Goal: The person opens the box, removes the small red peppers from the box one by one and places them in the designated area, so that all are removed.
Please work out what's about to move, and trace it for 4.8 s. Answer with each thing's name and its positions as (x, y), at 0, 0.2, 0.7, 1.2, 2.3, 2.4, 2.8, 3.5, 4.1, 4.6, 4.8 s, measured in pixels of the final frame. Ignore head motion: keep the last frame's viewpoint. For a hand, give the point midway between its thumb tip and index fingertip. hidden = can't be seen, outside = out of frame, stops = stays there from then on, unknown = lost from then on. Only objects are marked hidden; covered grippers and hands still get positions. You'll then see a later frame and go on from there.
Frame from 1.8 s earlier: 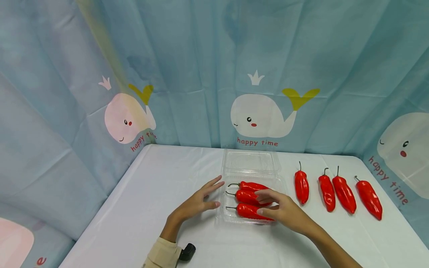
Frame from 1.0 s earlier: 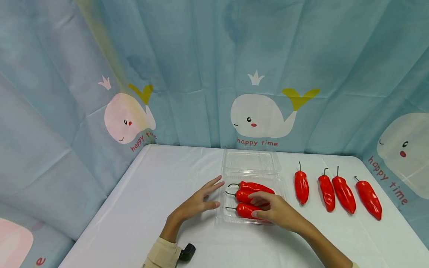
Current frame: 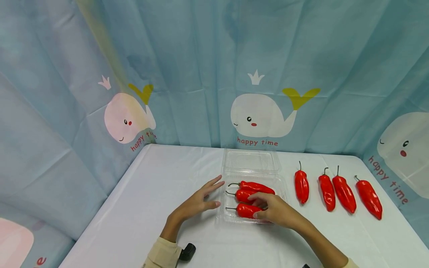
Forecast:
red pepper: (251, 211) (251, 211) (252, 210) (252, 203) (269, 193) (272, 194) (282, 197) (295, 204) (307, 213) (313, 222) (315, 225)
right hand: (247, 211) (247, 211) (247, 209) (249, 202) (267, 184) (270, 184) (280, 186) (295, 193) (307, 201) (313, 209) (314, 213)

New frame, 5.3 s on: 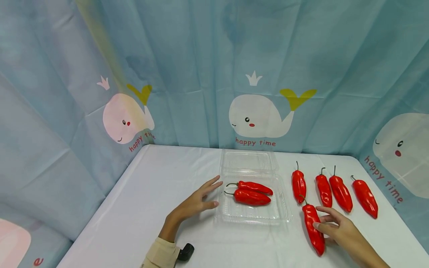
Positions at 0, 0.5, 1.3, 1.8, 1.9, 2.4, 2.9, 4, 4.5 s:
right hand: (313, 218) (314, 222) (314, 223) (313, 219) (313, 217) (313, 207) (305, 198) (268, 188) (257, 187)

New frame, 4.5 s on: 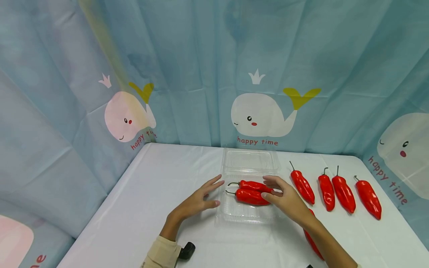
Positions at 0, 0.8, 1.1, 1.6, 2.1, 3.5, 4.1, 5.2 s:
red pepper: (253, 197) (252, 197) (252, 198) (252, 199) (251, 202) (253, 201) (258, 193) (288, 192)
right hand: (259, 187) (250, 187) (249, 187) (248, 189) (245, 198) (247, 199) (253, 188) (286, 182)

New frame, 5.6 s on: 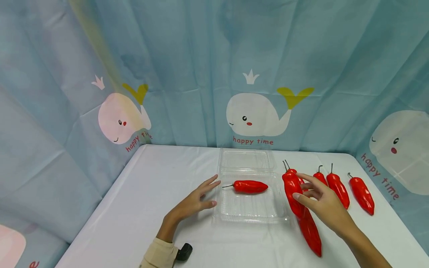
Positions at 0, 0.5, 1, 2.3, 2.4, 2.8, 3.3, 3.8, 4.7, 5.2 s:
red pepper: (294, 193) (310, 200) (323, 211) (337, 233) (337, 233) (335, 236) stops
right hand: (293, 185) (311, 190) (323, 199) (338, 226) (338, 226) (337, 227) (336, 226) (336, 218) (315, 197) (293, 187)

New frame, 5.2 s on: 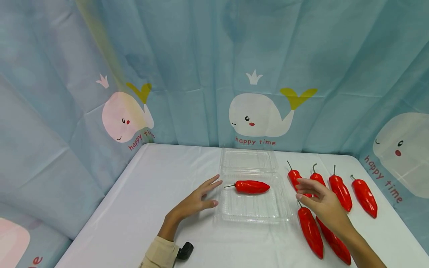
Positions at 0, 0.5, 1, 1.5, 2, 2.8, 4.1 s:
red pepper: (252, 187) (252, 187) (252, 187) (252, 187) (252, 187) (251, 190) (252, 201)
right hand: (294, 188) (276, 184) (263, 183) (253, 181) (250, 180) (245, 185) (243, 195)

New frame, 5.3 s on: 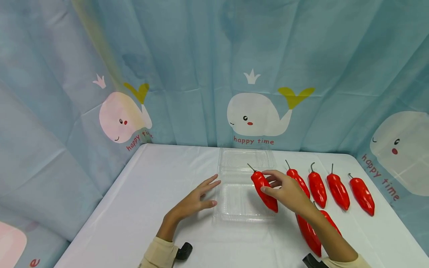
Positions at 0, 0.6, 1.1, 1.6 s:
red pepper: (265, 191) (284, 193) (306, 197) (322, 205)
right hand: (258, 182) (280, 182) (305, 187) (322, 194)

